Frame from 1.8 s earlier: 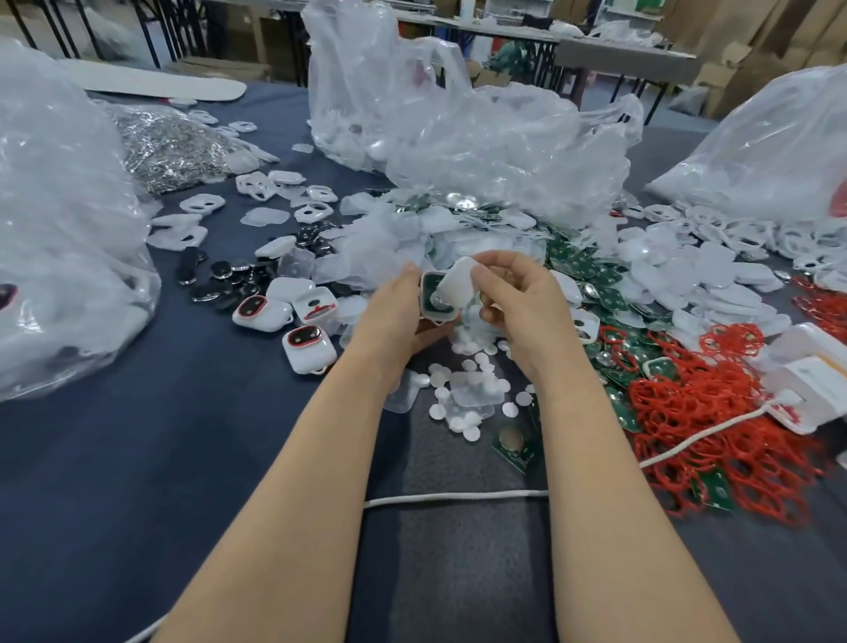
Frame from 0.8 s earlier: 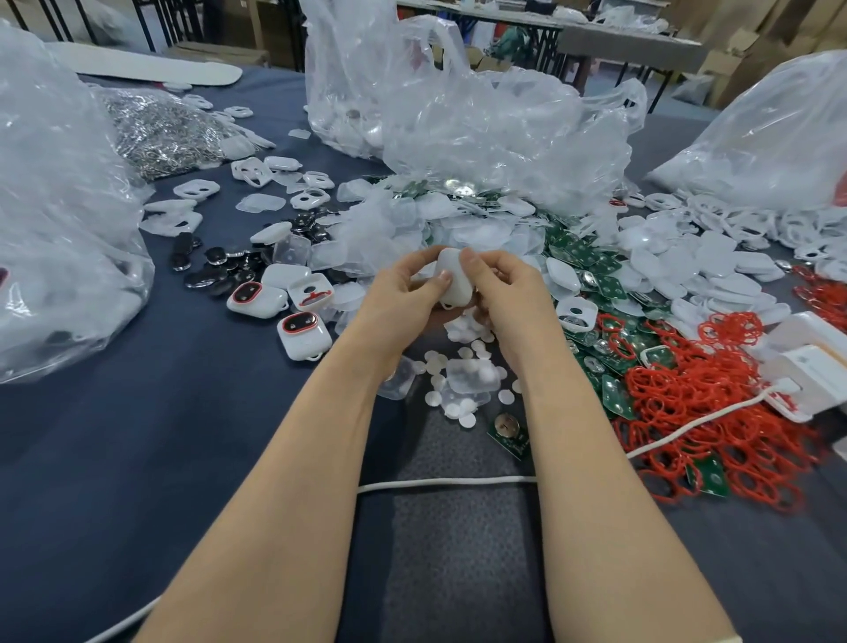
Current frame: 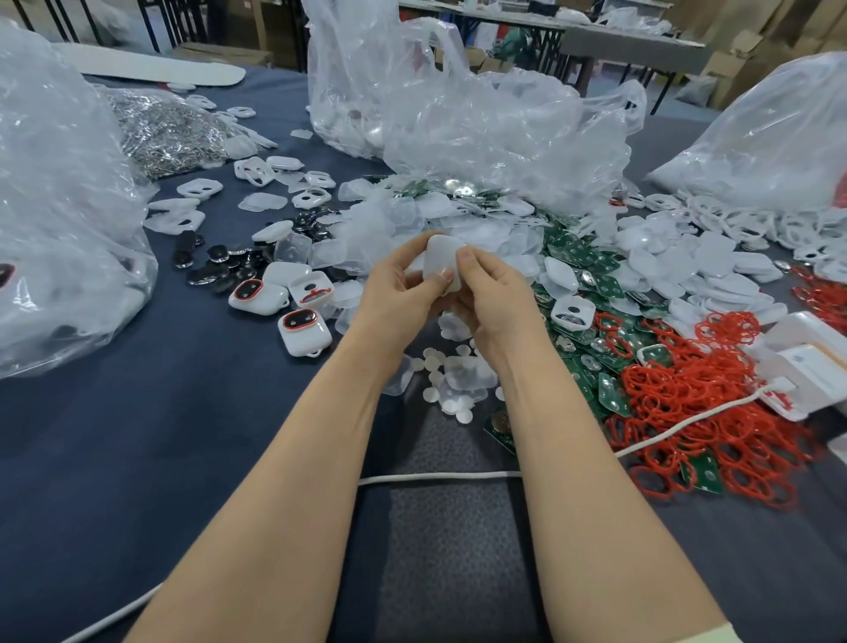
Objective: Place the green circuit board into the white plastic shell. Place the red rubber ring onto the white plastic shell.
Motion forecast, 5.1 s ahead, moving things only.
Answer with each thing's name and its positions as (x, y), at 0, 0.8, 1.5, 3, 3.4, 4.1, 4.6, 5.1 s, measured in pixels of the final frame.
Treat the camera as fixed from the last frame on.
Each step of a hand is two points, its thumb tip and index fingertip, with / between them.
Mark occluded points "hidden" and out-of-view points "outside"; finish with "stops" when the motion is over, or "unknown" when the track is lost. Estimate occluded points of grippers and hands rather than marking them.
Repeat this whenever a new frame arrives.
white shell with green circuit board: (441, 268) (456, 268) (441, 256) outside hidden hidden hidden hidden
white plastic back cover: (445, 260) (463, 259) hidden hidden hidden hidden hidden hidden
left hand: (448, 271)/(443, 237) (437, 257)/(444, 235) (423, 261)/(434, 258) outside outside (153, 195)/(165, 195) (78, 164)/(54, 158) (81, 168)/(71, 158)
right hand: (460, 252)/(438, 253) (452, 248)/(452, 248) (437, 266)/(434, 264) outside (51, 218)/(77, 231) (299, 203)/(286, 190) (169, 228)/(185, 213) (196, 233)/(220, 210)

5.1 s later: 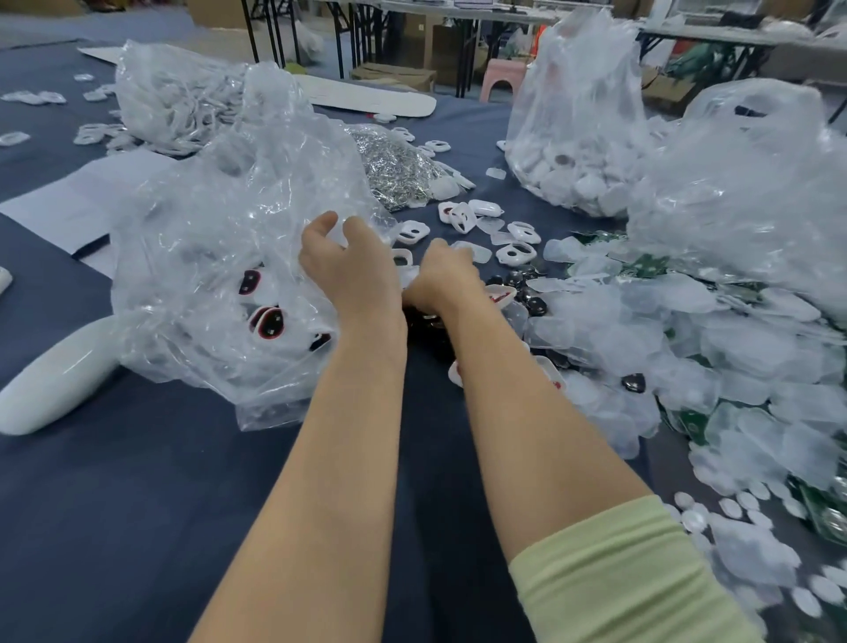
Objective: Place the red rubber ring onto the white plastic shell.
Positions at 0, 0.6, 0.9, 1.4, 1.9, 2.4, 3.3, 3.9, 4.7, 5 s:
white plastic shell with cutouts: (409, 277) (663, 297) (796, 396) (815, 439) (780, 417) (715, 373) (723, 357) (747, 368) (736, 377) (729, 379)
red rubber ring: hidden hidden hidden hidden hidden (785, 378) (740, 372) (750, 386) (746, 394) (736, 398)
left hand: (350, 228)/(339, 213) (660, 305)/(670, 315) (767, 401)/(767, 383) outside/(842, 412) (767, 390)/(842, 421) (702, 347)/(706, 361) (728, 367)/(714, 360) (747, 377)/(743, 377) (752, 393)/(727, 377) (733, 392)/(727, 384)
right hand: (409, 283)/(430, 259) (679, 302)/(684, 271) outside outside outside (805, 381)/(810, 380) (750, 380)/(748, 369) (773, 383)/(771, 382) (769, 396)/(755, 391) (761, 400)/(743, 391)

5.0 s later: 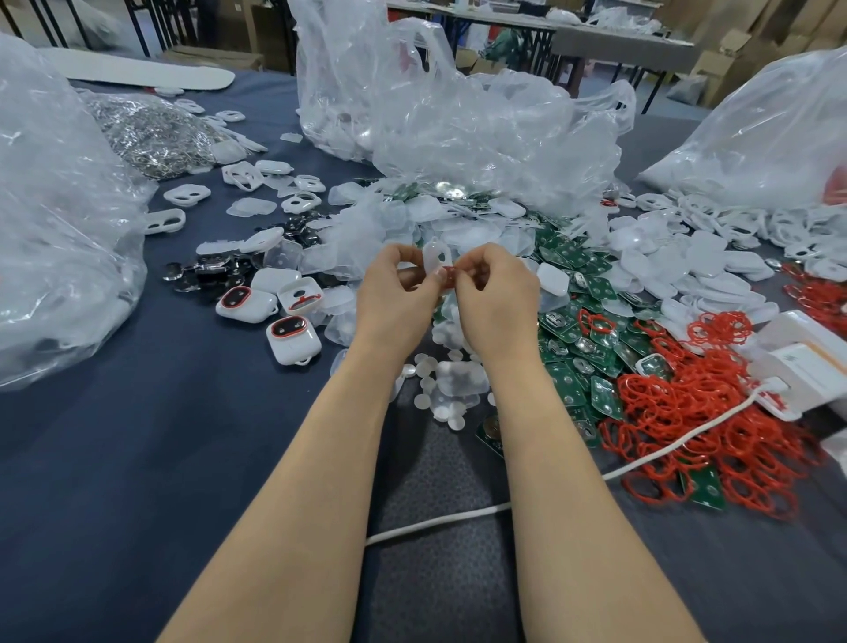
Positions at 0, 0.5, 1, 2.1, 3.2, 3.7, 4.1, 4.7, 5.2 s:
left hand: (442, 269)/(432, 262) (441, 255)/(439, 246) (435, 259)/(440, 247) (435, 260)/(435, 248) (424, 260)/(431, 250) (430, 259)/(433, 250) (438, 268)/(433, 254) (417, 258)/(424, 253) (430, 256)/(435, 252)
right hand: (463, 271)/(453, 268) (458, 264)/(458, 263) (459, 262)/(461, 263) (462, 255)/(464, 264) (458, 257)/(458, 266) (459, 258)/(461, 267) (453, 259)/(457, 268) (461, 254)/(461, 263) (461, 255)/(460, 264)

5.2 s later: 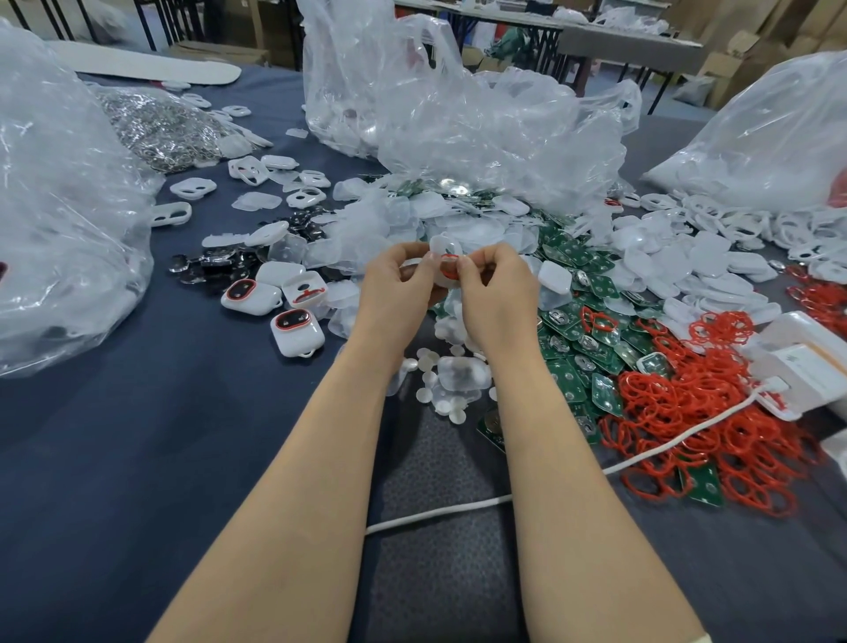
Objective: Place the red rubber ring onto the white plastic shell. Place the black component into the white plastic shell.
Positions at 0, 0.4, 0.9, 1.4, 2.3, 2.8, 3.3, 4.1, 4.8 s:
white plastic shell with cutouts: (446, 257) (443, 258) (442, 257) (441, 258) (443, 249) (445, 243) (412, 260) (160, 217) (338, 239)
red rubber ring: (450, 268) (447, 267) (447, 267) (446, 272) (445, 260) (444, 254) (345, 240) (174, 216) (334, 227)
left hand: (434, 251)/(439, 247) (423, 254)/(432, 250) (421, 253)/(430, 247) (441, 262)/(437, 254) (430, 249)/(434, 239) (438, 254)/(440, 240) (401, 206)/(417, 243) (160, 219)/(152, 216) (333, 229)/(326, 223)
right hand: (464, 250)/(464, 260) (462, 253)/(464, 261) (462, 255)/(464, 265) (459, 257)/(462, 265) (455, 258)/(443, 263) (451, 244)/(452, 252) (415, 246)/(410, 244) (233, 274)/(249, 252) (393, 237)/(386, 231)

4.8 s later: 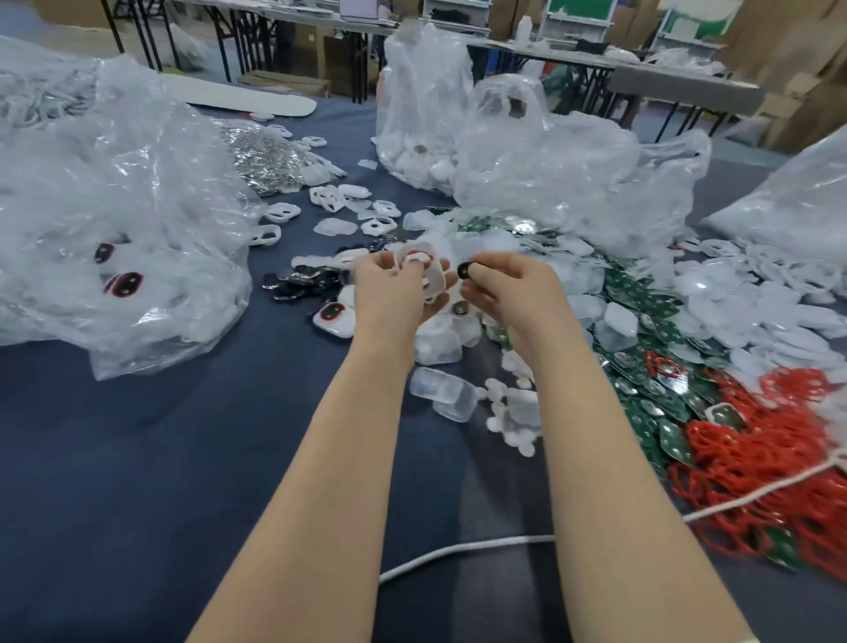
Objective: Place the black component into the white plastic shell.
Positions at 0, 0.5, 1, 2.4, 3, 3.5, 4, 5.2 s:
white plastic shell with cutouts: (420, 270) (484, 302) (482, 307) (503, 299) (511, 296) (516, 298) (515, 302) (510, 296)
red rubber ring: (417, 259) (484, 296) hidden hidden (511, 290) hidden hidden (509, 296)
black oval component: (464, 270) (494, 287) (523, 303) (513, 298) (523, 295) (514, 297) stops
left hand: (417, 262)/(408, 254) (502, 295)/(496, 285) (493, 304)/(505, 293) (499, 310)/(518, 296) (504, 303)/(504, 290) (501, 297)/(511, 288) (506, 293)/(509, 288) (492, 298)/(505, 294)
right hand: (470, 271)/(465, 266) (516, 301)/(506, 296) (527, 297)/(528, 292) (526, 291)/(528, 294) (536, 288)/(541, 289) (526, 286)/(522, 291) (523, 289)/(518, 298) (513, 296)/(517, 298)

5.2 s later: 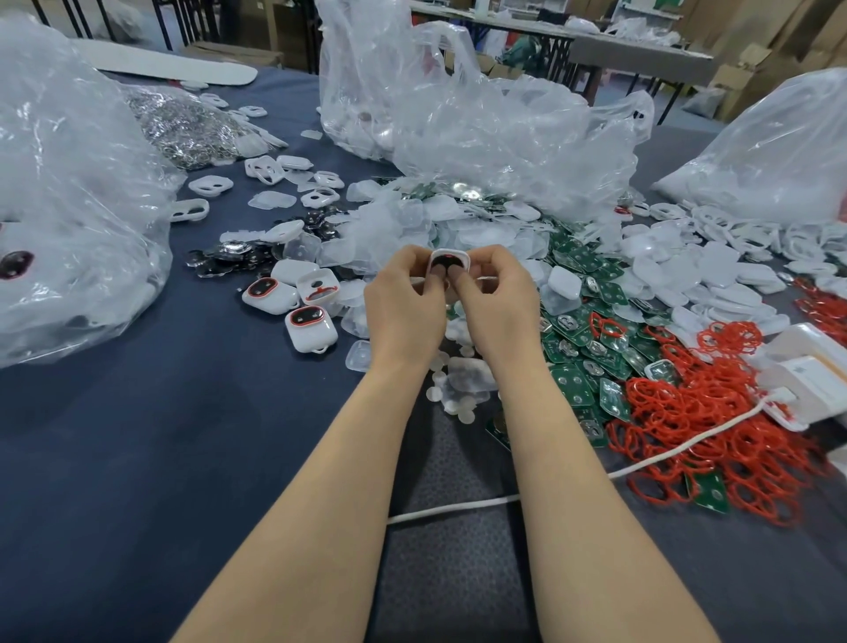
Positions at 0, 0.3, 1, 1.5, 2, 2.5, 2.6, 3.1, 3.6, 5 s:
white plastic shell with cutouts: (450, 262) (459, 257) (451, 250) (451, 258) (458, 286) (455, 287) (456, 289) (457, 285) (455, 273) (431, 269)
red rubber ring: (449, 262) (451, 261) (455, 259) (443, 266) (450, 279) (451, 274) (452, 275) (454, 269) (453, 267) (416, 268)
black oval component: (449, 262) (457, 257) (455, 259) (443, 266) (450, 279) (451, 274) (452, 275) (454, 269) (453, 267) (416, 266)
left hand: (432, 266)/(444, 260) (422, 256)/(440, 257) (441, 258)/(444, 255) (434, 251)/(446, 256) (439, 250)/(448, 268) (435, 260)/(436, 259) (437, 258)/(438, 258) (441, 252)/(446, 258) (440, 240)/(436, 275) (418, 267)/(421, 254)
right hand: (453, 263)/(457, 264) (467, 256)/(467, 254) (470, 258)/(471, 246) (448, 278)/(449, 270) (458, 276)/(454, 274) (456, 281)/(449, 277) (460, 268)/(449, 275) (464, 266)/(449, 271) (465, 265)/(464, 268) (472, 261)/(472, 255)

